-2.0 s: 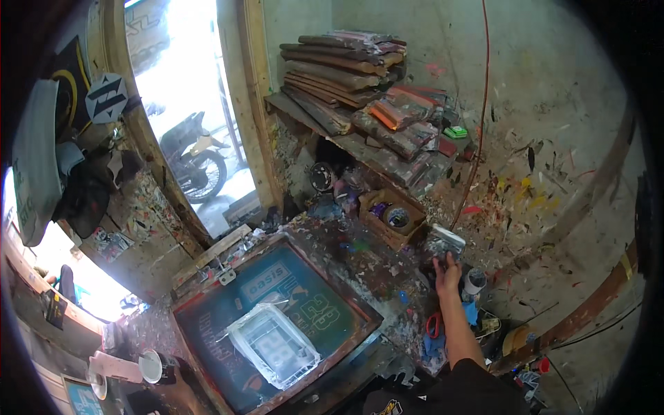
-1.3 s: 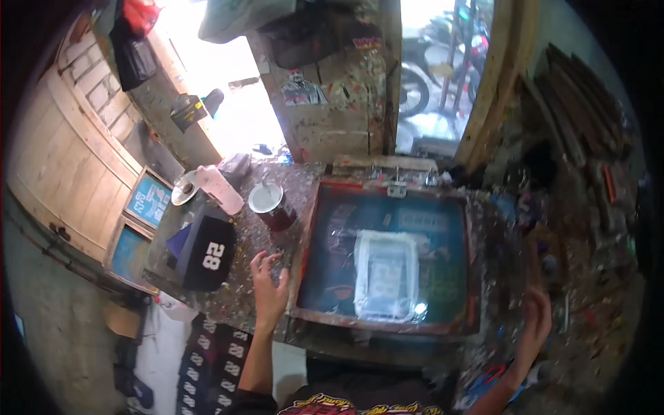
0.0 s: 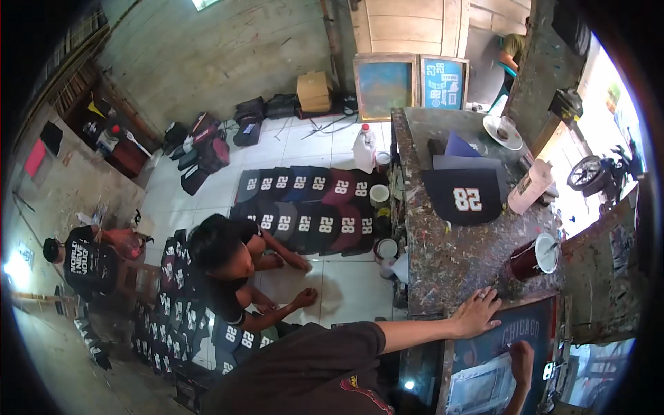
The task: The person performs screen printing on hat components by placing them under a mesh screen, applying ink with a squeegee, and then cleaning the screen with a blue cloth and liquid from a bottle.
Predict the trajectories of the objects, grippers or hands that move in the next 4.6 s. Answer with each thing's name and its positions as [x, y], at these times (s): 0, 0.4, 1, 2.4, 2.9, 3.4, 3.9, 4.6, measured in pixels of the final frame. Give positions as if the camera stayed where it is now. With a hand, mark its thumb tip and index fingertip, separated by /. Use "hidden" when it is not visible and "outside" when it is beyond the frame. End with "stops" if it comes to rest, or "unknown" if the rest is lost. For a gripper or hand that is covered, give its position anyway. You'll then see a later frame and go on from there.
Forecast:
white ink-covered masking tape: [482, 389] [485, 389] outside [603, 167] hidden hidden hidden hidden
left hand: [497, 323]/[497, 300] [504, 324]/[503, 302] [489, 314]/[492, 292] [473, 281]/[475, 261] [469, 286]/[472, 265] [469, 230]/[468, 231] [440, 340]/[443, 338] [473, 306]/[482, 281]
right hand: [512, 350]/[515, 348] [517, 353]/[518, 348] outside [607, 178]/[610, 174] [570, 235]/[573, 228] outside outside outside

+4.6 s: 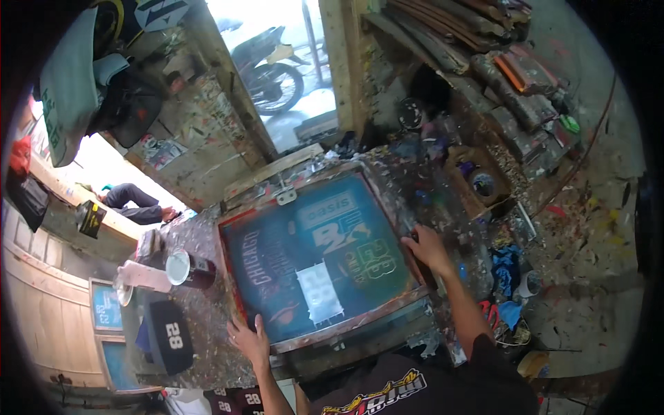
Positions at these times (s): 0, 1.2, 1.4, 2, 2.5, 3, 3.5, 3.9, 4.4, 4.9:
translucent pinkish plastic bottle: [145, 277] [145, 277] [169, 255] [226, 374] [318, 368] [311, 369] [305, 365] [287, 365] [172, 300] [174, 294]
small stained light blue rag: [407, 148] hidden hidden [295, 293] [307, 308] [311, 303] [314, 295] [312, 296] [320, 258] [308, 262]
left hand: [256, 319]/[232, 316] [175, 290]/[161, 294] [148, 261]/[141, 262] [225, 375]/[201, 354] [325, 344]/[319, 329] [319, 341]/[321, 330] [316, 338]/[317, 327] [308, 365]/[291, 329] [176, 289]/[153, 299] [301, 350]/[264, 329]
right hand: [407, 235]/[412, 233] [412, 149]/[411, 143] [428, 156]/[425, 149] [296, 279]/[291, 279] [308, 304]/[301, 302] [315, 293]/[307, 296] [320, 285]/[310, 288] [320, 278]/[307, 284] [323, 256]/[319, 252] [313, 267]/[306, 255]

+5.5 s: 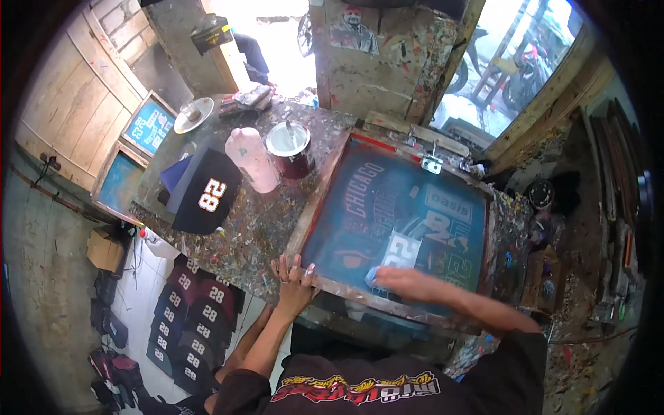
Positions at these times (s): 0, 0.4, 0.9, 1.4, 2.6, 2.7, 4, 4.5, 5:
small stained light blue rag: [373, 277] [415, 216] [419, 288] [398, 294] [410, 231] [411, 214] [403, 228] [381, 252] [411, 222]
right hand: [391, 275]/[380, 269] [407, 242]/[399, 236] [403, 287]/[394, 285] [406, 292]/[397, 289] [402, 245]/[396, 234] [408, 227]/[402, 216] [413, 247]/[408, 238] [385, 257]/[379, 240] [411, 252]/[401, 247]

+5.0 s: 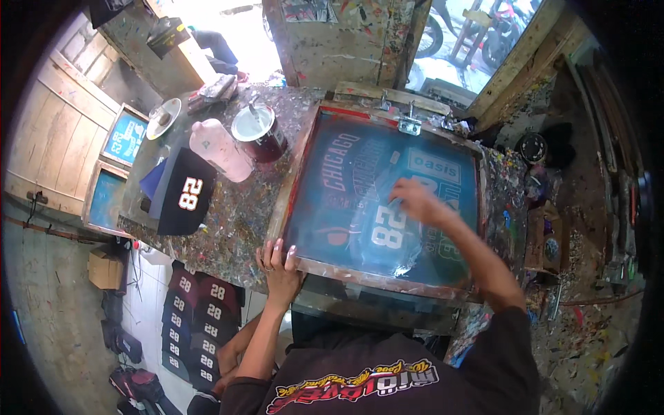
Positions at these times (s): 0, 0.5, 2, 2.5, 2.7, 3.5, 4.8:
wooden screen printing frame with teal mesh: [382, 200] [382, 200] [440, 50] [431, 47] [430, 47] [417, 49] [420, 40]
small stained light blue rag: [398, 190] [383, 263] [469, 78] [475, 69] [420, 59] [502, 178] [513, 179]
blue and black cloth: hidden [523, 325] [523, 325] [523, 325] [523, 325] [523, 325] [500, 348]
left hand: [303, 263]/[294, 249] [300, 259]/[292, 247] outside outside outside outside outside
right hand: [402, 222]/[391, 217] [389, 270]/[382, 267] [458, 70]/[462, 61] [467, 62]/[473, 47] [425, 69]/[414, 52] [510, 192]/[518, 179] [490, 350]/[498, 350]

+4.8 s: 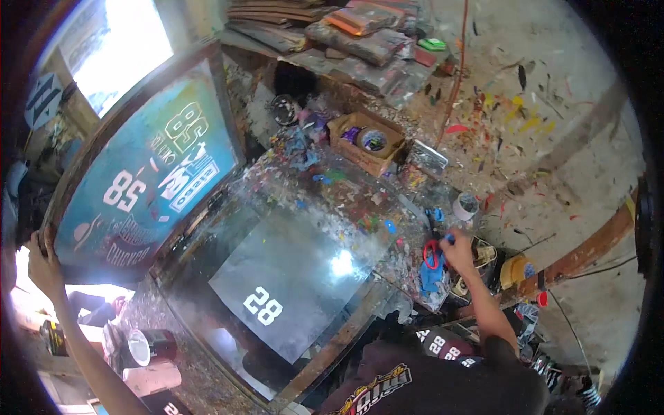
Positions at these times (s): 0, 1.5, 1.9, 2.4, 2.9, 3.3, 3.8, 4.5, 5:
wooden screen printing frame with teal mesh: [143, 171] [247, 288] [247, 288] [247, 288] [247, 288] [247, 288] [247, 288] [191, 232] [143, 168]
blue and black cloth: [444, 230] [241, 323] [249, 352] [246, 273] [289, 282] [271, 296] [264, 283] [345, 293] [280, 266]
left hand: [46, 232]/[35, 228] [274, 373]/[254, 374] [268, 377]/[248, 378] [269, 374]/[247, 374] [264, 374]/[243, 378] [264, 375]/[243, 379] [266, 377]/[245, 381] [129, 335]/[96, 324] [50, 201]/[38, 209]
right hand: [441, 241]/[446, 232] [258, 313]/[244, 318] [268, 334]/[259, 347] [273, 280]/[266, 289] [295, 266]/[287, 276] [276, 277]/[267, 279] [289, 285]/[278, 295] [335, 283]/[340, 275] [290, 269]/[281, 256]

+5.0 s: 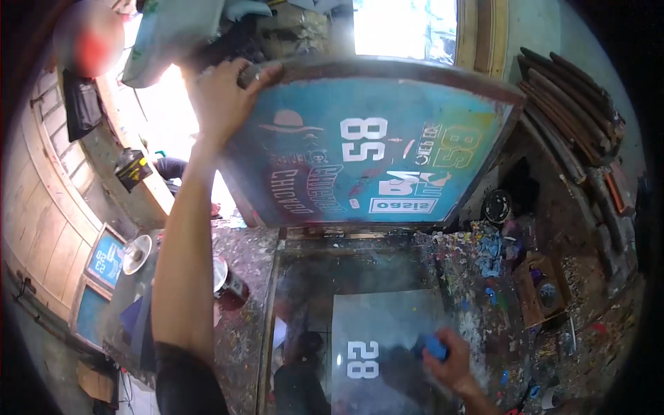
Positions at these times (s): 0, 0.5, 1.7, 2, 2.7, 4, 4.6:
wooden screen printing frame with teal mesh: [365, 147] [353, 145] [354, 138] [354, 138] [354, 136] [358, 138] [364, 138]
blue and black cloth: [432, 349] [437, 167] [420, 150] [418, 149] [418, 149] [422, 139] [413, 134]
left hand: [274, 73]/[246, 66] [285, 54]/[246, 75] [276, 53]/[246, 70] [278, 55]/[244, 69] [278, 56]/[243, 70] [281, 65]/[243, 62] [282, 57]/[243, 65]
right hand: [427, 353]/[432, 338] [422, 153]/[430, 143] [409, 137]/[403, 120] [409, 138]/[403, 120] [409, 139]/[402, 118] [415, 134]/[409, 115] [407, 136]/[411, 122]

